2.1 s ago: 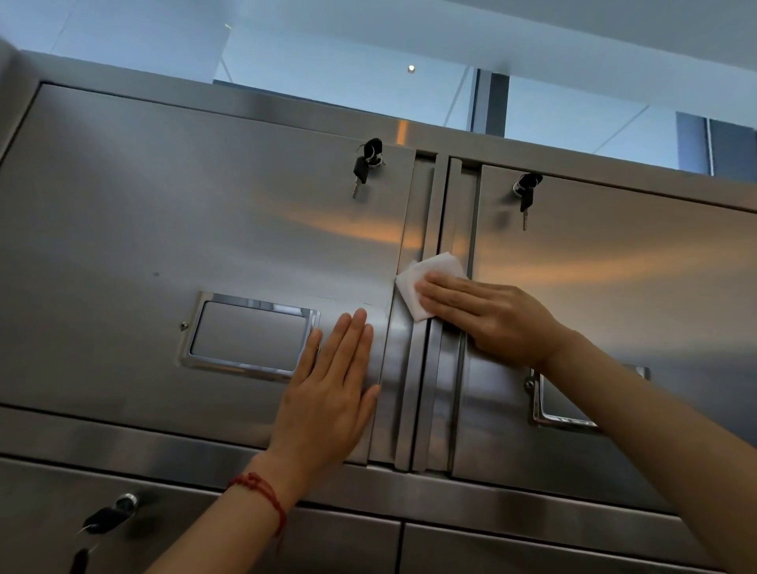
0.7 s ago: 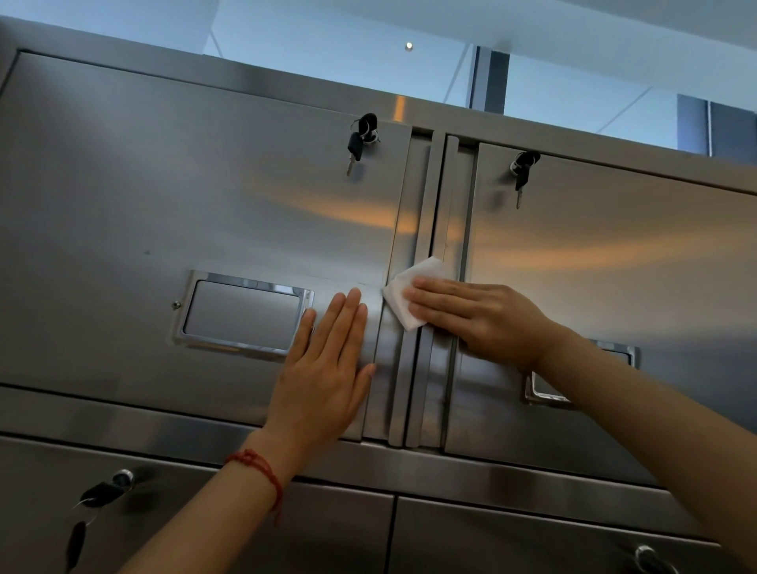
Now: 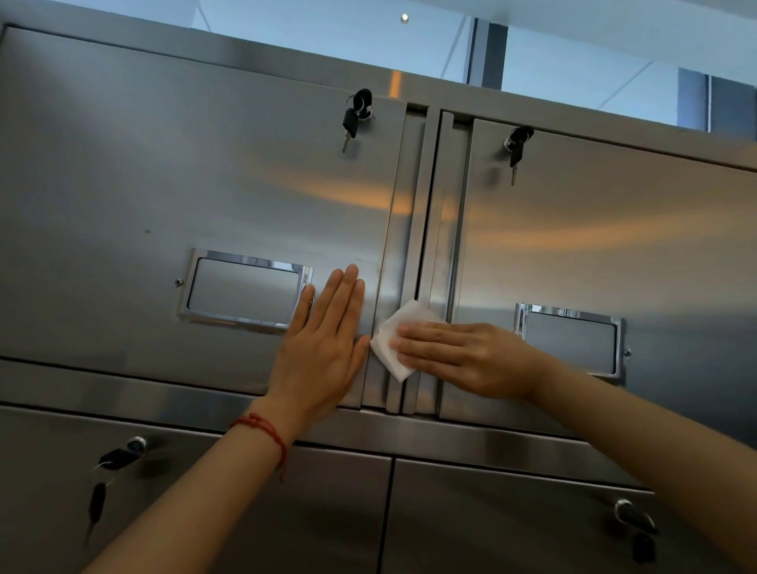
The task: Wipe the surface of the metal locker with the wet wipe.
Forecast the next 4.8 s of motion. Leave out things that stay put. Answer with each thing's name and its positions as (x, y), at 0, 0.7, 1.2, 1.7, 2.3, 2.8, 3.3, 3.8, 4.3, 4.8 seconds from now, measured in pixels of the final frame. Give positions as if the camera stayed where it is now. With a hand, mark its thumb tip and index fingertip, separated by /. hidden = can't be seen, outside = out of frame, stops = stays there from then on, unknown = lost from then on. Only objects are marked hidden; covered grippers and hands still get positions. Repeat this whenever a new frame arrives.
folded white wet wipe: (405, 338) (401, 357) (399, 362) (399, 349) (397, 358) (401, 324) (405, 278) (410, 289) (428, 406) (461, 514)
left hand: (369, 329)/(355, 280) (367, 330)/(354, 278) (368, 330)/(355, 279) (368, 330)/(355, 279) (367, 330)/(354, 279) (367, 329)/(355, 280) (368, 330)/(356, 281) (364, 352)/(356, 304) (374, 456)/(370, 399) (406, 556)/(397, 483)
right hand: (430, 369)/(404, 351) (424, 384)/(399, 370) (422, 382)/(398, 371) (420, 368)/(398, 356) (420, 380)/(396, 369) (422, 340)/(400, 329) (422, 316)/(404, 290) (425, 323)/(410, 297) (432, 450)/(423, 418) (462, 573)/(454, 528)

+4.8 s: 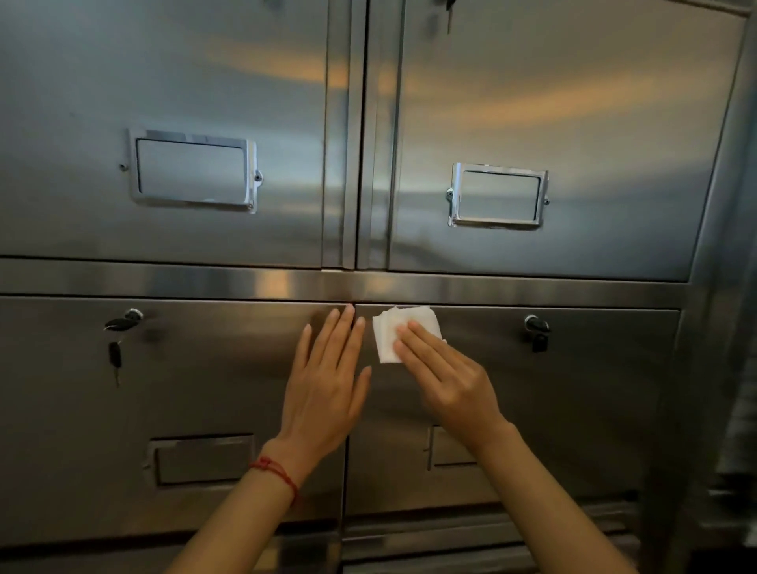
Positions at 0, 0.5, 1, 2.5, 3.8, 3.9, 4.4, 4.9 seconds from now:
folded white wet wipe: (406, 333) (466, 423) (470, 492) (400, 567) (385, 568) (382, 569) (394, 567) (390, 567)
left hand: (366, 362)/(357, 320) (418, 463)/(399, 412) (413, 527)/(394, 480) (364, 489)/(376, 459) (365, 494)/(377, 465) stops
right hand: (408, 369)/(399, 341) (470, 463)/(462, 432) (479, 538)/(470, 504) outside outside/(377, 567) outside/(375, 567) outside/(390, 564) outside/(386, 566)

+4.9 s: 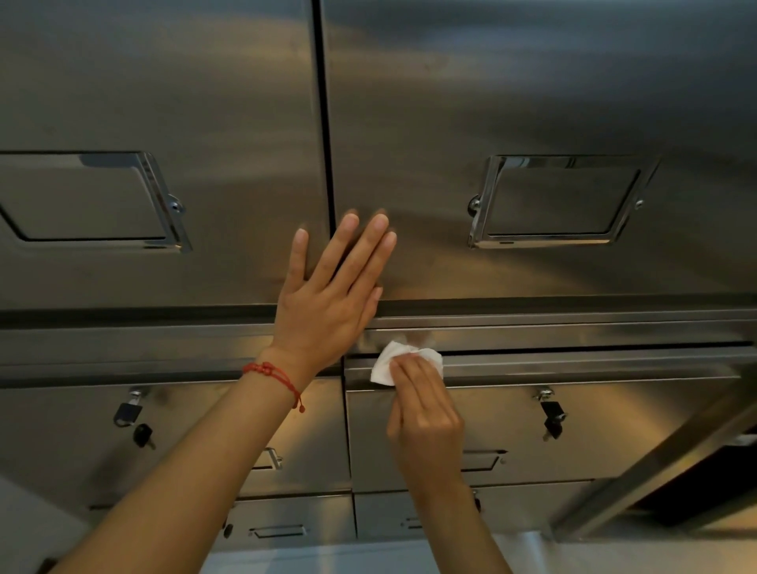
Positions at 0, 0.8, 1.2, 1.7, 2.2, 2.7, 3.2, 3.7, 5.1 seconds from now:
folded white wet wipe: (406, 363) (407, 365) (420, 364) (400, 364) (377, 366) (390, 366) (433, 364) (458, 366) (492, 371)
left hand: (377, 280)/(387, 231) (377, 282)/(387, 231) (378, 281)/(388, 230) (379, 279)/(387, 228) (379, 280)/(388, 229) (379, 280)/(386, 230) (380, 281)/(387, 229) (379, 281)/(387, 228) (459, 286)/(473, 229)
right hand: (406, 381)/(401, 362) (409, 381)/(399, 362) (423, 380)/(413, 361) (401, 390)/(391, 365) (381, 385)/(368, 365) (389, 389)/(384, 369) (426, 402)/(423, 369) (442, 404)/(447, 373) (473, 405)/(482, 376)

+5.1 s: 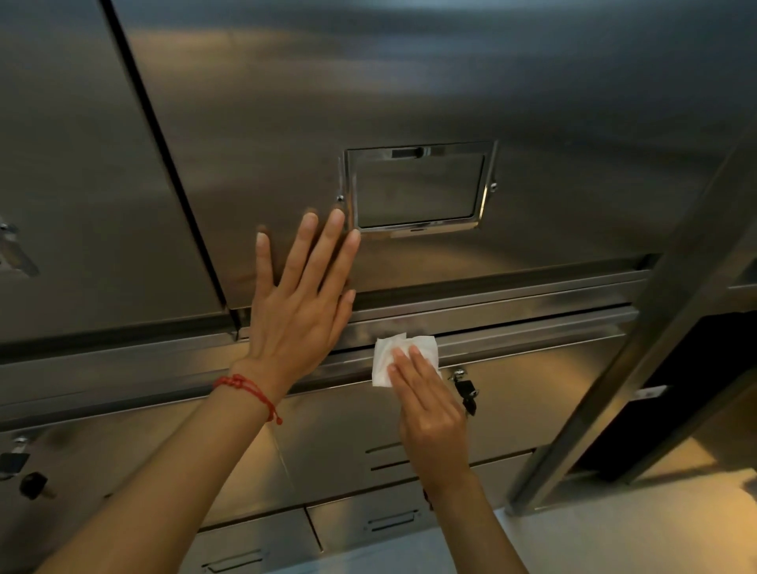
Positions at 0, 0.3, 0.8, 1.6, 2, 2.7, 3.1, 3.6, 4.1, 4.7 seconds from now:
folded white wet wipe: (405, 360) (409, 354) (421, 352) (399, 357) (394, 358) (385, 358) (394, 357) (408, 355) (431, 350) (417, 353)
right hand: (391, 396)/(394, 366) (399, 388)/(401, 359) (416, 385)/(412, 356) (400, 373)/(388, 357) (400, 371)/(385, 357) (389, 372)/(377, 357) (397, 369)/(386, 356) (412, 367)/(402, 353) (436, 366)/(425, 349) (422, 365)/(410, 353)

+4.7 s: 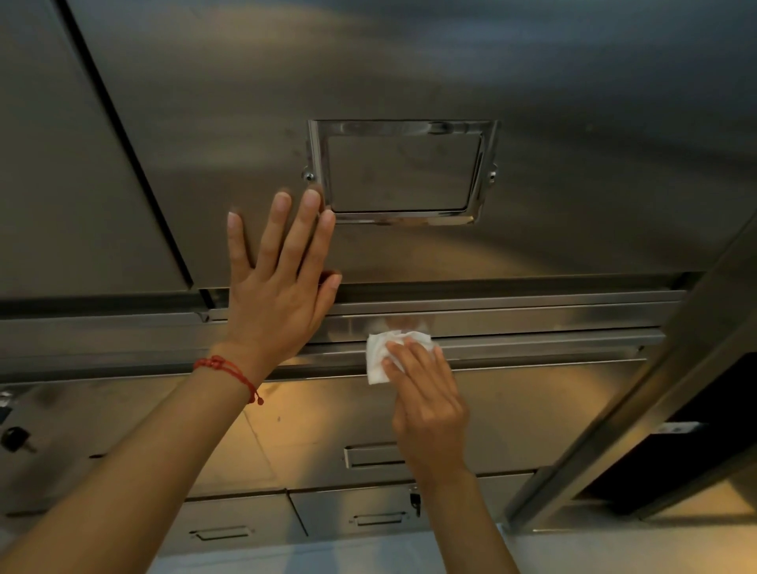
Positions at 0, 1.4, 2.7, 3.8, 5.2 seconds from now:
folded white wet wipe: (399, 356) (471, 348) (489, 350) (503, 350) (521, 350)
left hand: (341, 270)/(326, 208) (429, 267)/(435, 199) (469, 258)/(480, 198) stops
right hand: (401, 370)/(391, 355) (455, 384)/(462, 353) (486, 372)/(474, 352) (500, 369)/(491, 350) (506, 381)/(512, 353)

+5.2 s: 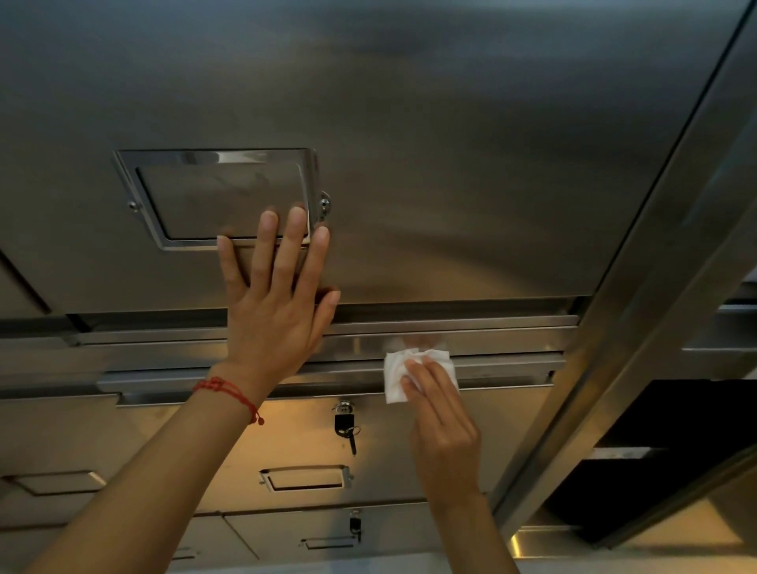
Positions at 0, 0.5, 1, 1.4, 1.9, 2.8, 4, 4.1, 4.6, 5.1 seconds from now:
folded white wet wipe: (419, 375) (401, 376) (374, 378) (372, 378) (423, 375) (491, 381) (507, 370) (505, 370) (496, 371) (516, 370)
left hand: (339, 285)/(320, 226) (339, 284)/(320, 225) (338, 286)/(321, 225) (339, 285)/(320, 226) (338, 287)/(321, 224) (469, 296)/(482, 231) (470, 287)/(483, 227) stops
right hand: (404, 407)/(406, 378) (388, 404)/(387, 377) (364, 402)/(362, 379) (363, 389)/(360, 377) (420, 399)/(415, 376) (494, 400)/(481, 380) (510, 384)/(501, 366) (502, 383)/(495, 366) (495, 382)/(486, 367) (518, 384)/(509, 366)

